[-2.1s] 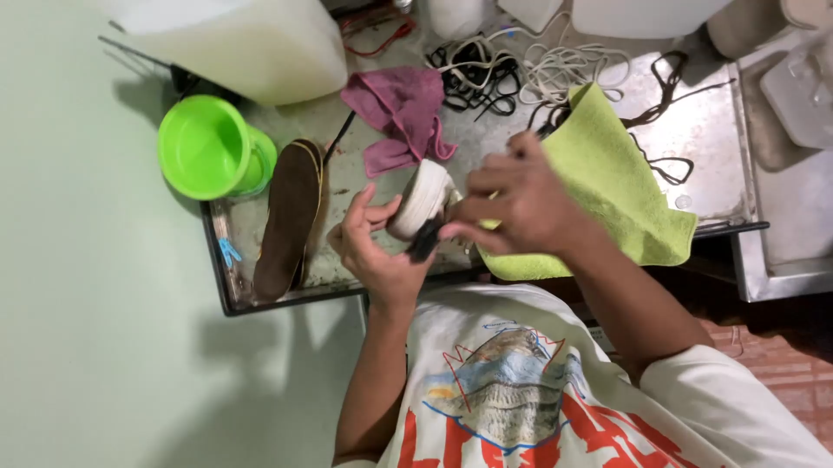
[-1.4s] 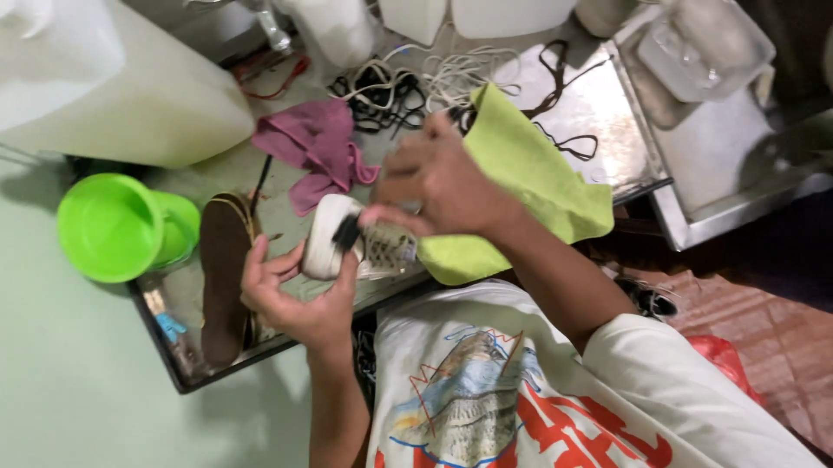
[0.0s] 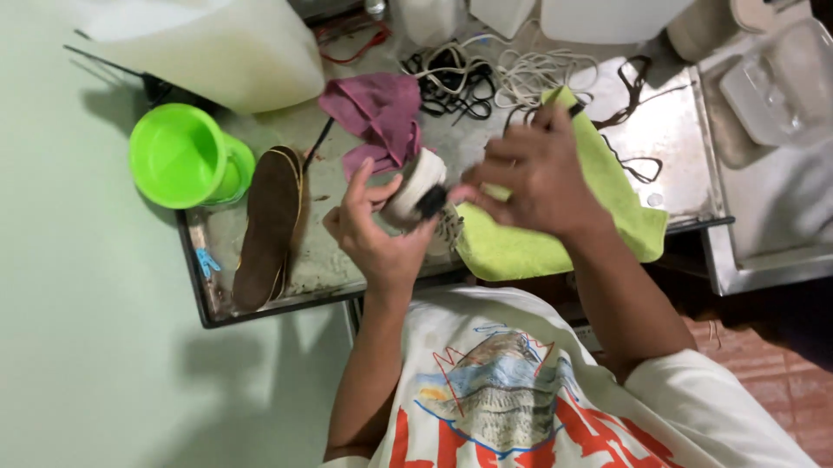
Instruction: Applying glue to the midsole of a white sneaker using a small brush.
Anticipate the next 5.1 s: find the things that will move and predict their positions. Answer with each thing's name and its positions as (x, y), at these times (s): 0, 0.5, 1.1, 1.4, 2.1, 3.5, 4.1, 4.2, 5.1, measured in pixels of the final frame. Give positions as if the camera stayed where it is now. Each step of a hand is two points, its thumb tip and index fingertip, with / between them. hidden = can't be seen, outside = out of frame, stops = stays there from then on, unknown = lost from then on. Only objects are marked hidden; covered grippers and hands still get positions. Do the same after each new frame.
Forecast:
white sneaker: (420, 191) (410, 192) (410, 200) (411, 213) (417, 232) (397, 239) (394, 233) (391, 233) (374, 251)
small black brush: (442, 196) (442, 184) (432, 210) (431, 207) (424, 232) (408, 253) (412, 201) (399, 230) (434, 195)
left hand: (441, 187)/(366, 162) (434, 189)/(359, 163) (431, 201)/(357, 177) (419, 223)/(362, 195) (442, 240)/(371, 215) (394, 253)/(331, 234) (384, 245)/(313, 223) (381, 247)/(311, 221) (348, 272)/(308, 283)
right hand: (456, 193)/(475, 185) (457, 181)/(479, 177) (441, 213)/(452, 196) (436, 206)/(454, 194) (429, 230)/(440, 226) (412, 258)/(434, 240) (412, 199)/(432, 198) (404, 227)/(417, 226) (437, 191)/(459, 200)

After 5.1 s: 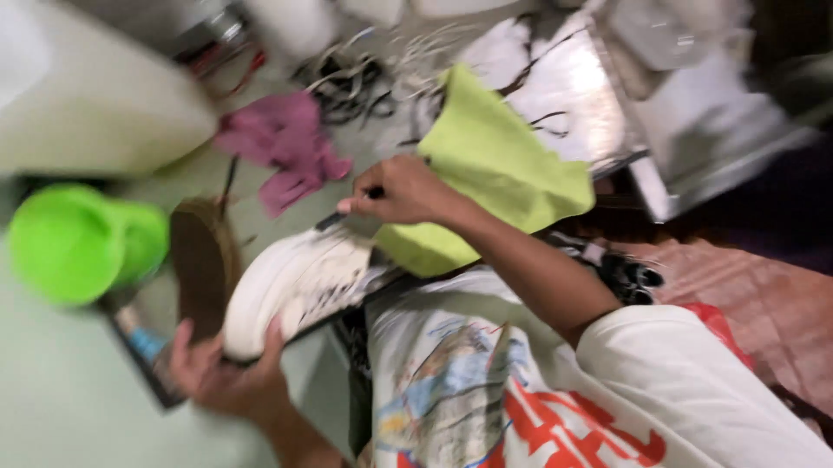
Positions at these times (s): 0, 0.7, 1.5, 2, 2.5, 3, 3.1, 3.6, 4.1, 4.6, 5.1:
white sneaker: (299, 286) (307, 266) (305, 257) (318, 244) (333, 229) (285, 243) (276, 253) (277, 259) (281, 256) stops
small black brush: (341, 214) (683, 135) (658, 85) (694, 22) (723, 6) (372, 209) (330, 253) (311, 244) (277, 211) (242, 232) (266, 224)
left hand: (276, 317)/(237, 341) (286, 293)/(187, 291) (284, 286)/(204, 278) unknown
right hand: (340, 210)/(370, 211) (690, 158)/(689, 144) (676, 97)/(669, 77) (707, 27)/(702, 17) (725, 19)/outside (381, 206)/(395, 194) (327, 250)/(354, 222) (300, 248)/(331, 219) (268, 227)/(291, 198) (240, 223)/(263, 212) (265, 219)/(283, 211)

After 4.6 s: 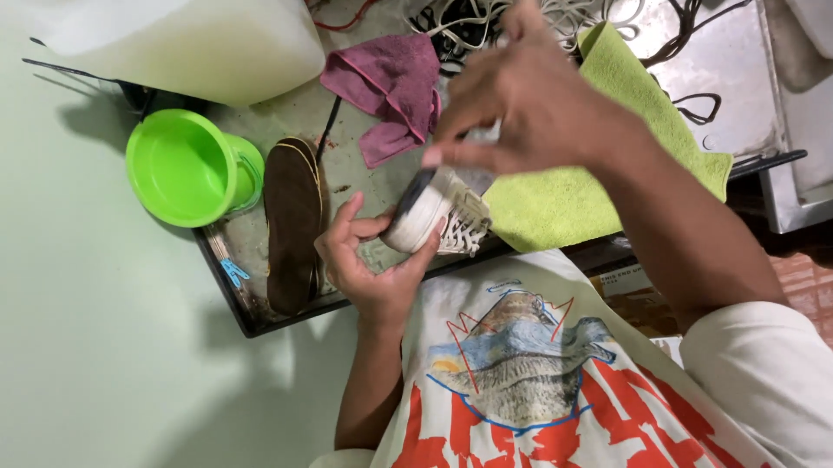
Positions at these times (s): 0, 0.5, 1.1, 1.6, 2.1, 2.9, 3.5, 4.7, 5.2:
white sneaker: (436, 214) (433, 215) (428, 217) (415, 224) (407, 236) (392, 232) (418, 228) (426, 228) (414, 227)
small black brush: (420, 186) (443, 181) (438, 194) (430, 202) (422, 213) (395, 256) (443, 191) (448, 201) (425, 239)
left hand: (439, 226)/(358, 204) (430, 232)/(349, 209) (420, 239)/(334, 215) (407, 249)/(314, 229) (394, 264)/(295, 259) (390, 258)/(307, 246) (402, 249)/(322, 226) (413, 251)/(339, 229) (410, 255)/(332, 223)
right hand: (428, 177)/(438, 167) (450, 175)/(458, 168) (448, 193)/(452, 187) (433, 193)/(448, 196) (425, 201)/(438, 202) (418, 229)/(412, 230) (453, 188)/(450, 190) (459, 193)/(464, 198) (433, 222)/(447, 224)

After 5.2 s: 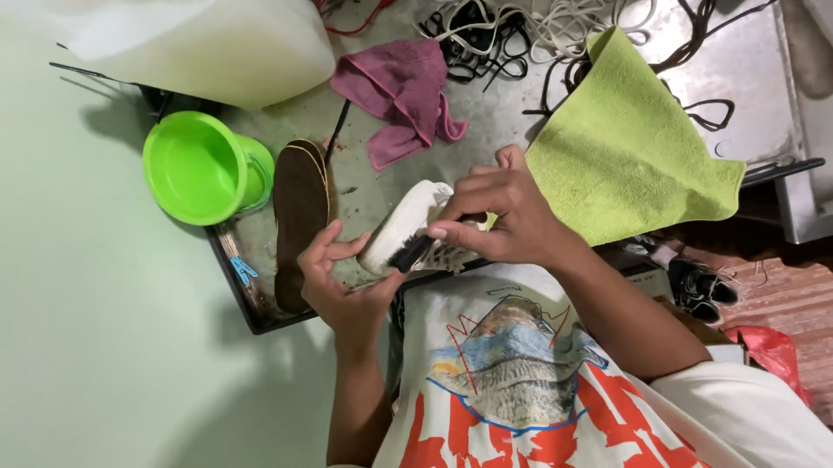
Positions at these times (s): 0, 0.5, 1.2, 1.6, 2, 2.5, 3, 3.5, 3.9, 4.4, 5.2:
white sneaker: (414, 231) (422, 239) (423, 234) (425, 243) (414, 247) (415, 249) (416, 242) (402, 240) (393, 241) (395, 258) (389, 265)
small black brush: (423, 243) (427, 212) (433, 197) (423, 220) (414, 225) (434, 207) (438, 208) (420, 225) (418, 230) (410, 233) (411, 227)
left hand: (410, 258)/(333, 226) (419, 261)/(342, 229) (422, 258)/(347, 225) (421, 264)/(345, 233) (414, 272)/(335, 241) (404, 280)/(322, 250) (399, 276)/(315, 246) (391, 272)/(303, 244) (381, 274)/(293, 247) (378, 288)/(300, 257) (356, 286)/(284, 263)
right hand: (430, 227)/(445, 229) (425, 203)/(441, 206) (432, 191)/(457, 188) (431, 201)/(452, 201) (421, 210)/(443, 213) (436, 200)/(452, 212) (446, 200)/(458, 216) (431, 209)/(442, 226) (426, 214)/(438, 232) (420, 224)/(430, 235) (419, 218)/(428, 234)

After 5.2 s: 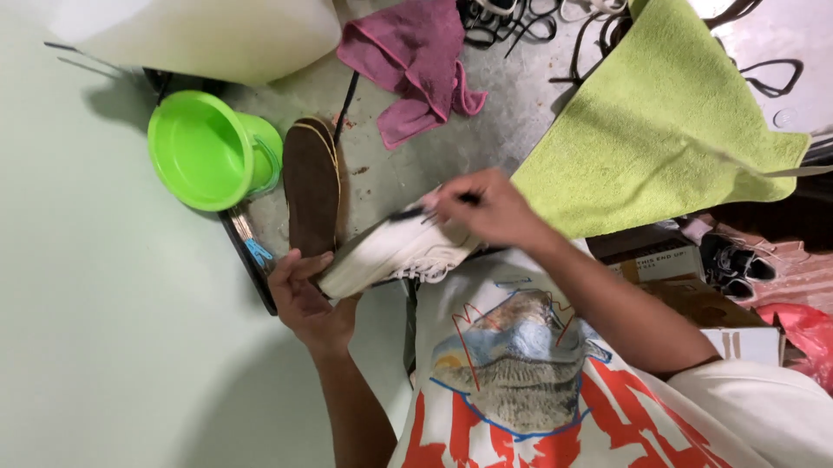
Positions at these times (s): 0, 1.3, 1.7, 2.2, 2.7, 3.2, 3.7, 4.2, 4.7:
white sneaker: (397, 252) (402, 256) (403, 253) (418, 240) (442, 230) (441, 207) (435, 204) (434, 210) (436, 219)
small black brush: (419, 212) (399, 251) (396, 248) (400, 240) (466, 178) (461, 187) (458, 183) (474, 176) (465, 185)
left hand: (363, 274)/(287, 251) (405, 269)/(326, 235) (410, 262)/(327, 231) (419, 245)/(339, 212) (456, 234)/(354, 184) (432, 203)/(351, 165) (440, 194)/(346, 168) (445, 210)/(346, 177) (434, 235)/(341, 203)
right hand: (428, 202)/(438, 220) (401, 229)/(427, 232) (401, 223)/(429, 229) (399, 232)/(441, 220) (464, 167)/(495, 146) (449, 189)/(481, 166) (453, 194)/(483, 174) (479, 188)/(495, 172) (467, 185)/(487, 193)

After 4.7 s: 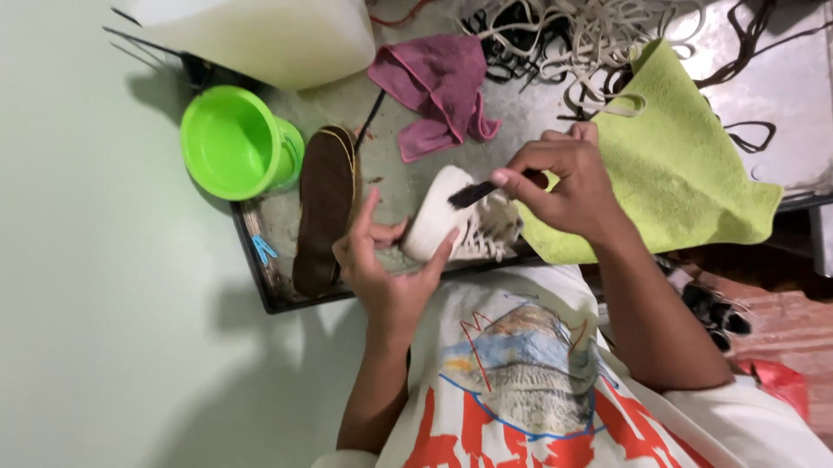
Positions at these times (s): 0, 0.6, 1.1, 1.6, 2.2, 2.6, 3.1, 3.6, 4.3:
white sneaker: (456, 217) (431, 253) (425, 251) (431, 262) (431, 268) (422, 262) (435, 252) (416, 266) (421, 266)
small black brush: (484, 190) (467, 228) (459, 240) (465, 213) (461, 235) (437, 267) (467, 222) (432, 253) (441, 223)
left hand: (451, 234)/(372, 193) (410, 293)/(342, 265) (403, 297)/(338, 270) (400, 295)/(352, 273) (406, 290)/(361, 270) (407, 276)/(372, 257) (422, 282)/(378, 249) (402, 275)/(371, 257) (400, 290)/(346, 263)
right hand: (487, 189)/(503, 199) (470, 226)/(473, 244) (470, 231)/(474, 250) (467, 198)/(487, 222) (463, 202)/(486, 224) (439, 218)/(472, 237) (461, 194)/(488, 213) (434, 213)/(465, 232) (449, 210)/(460, 226)

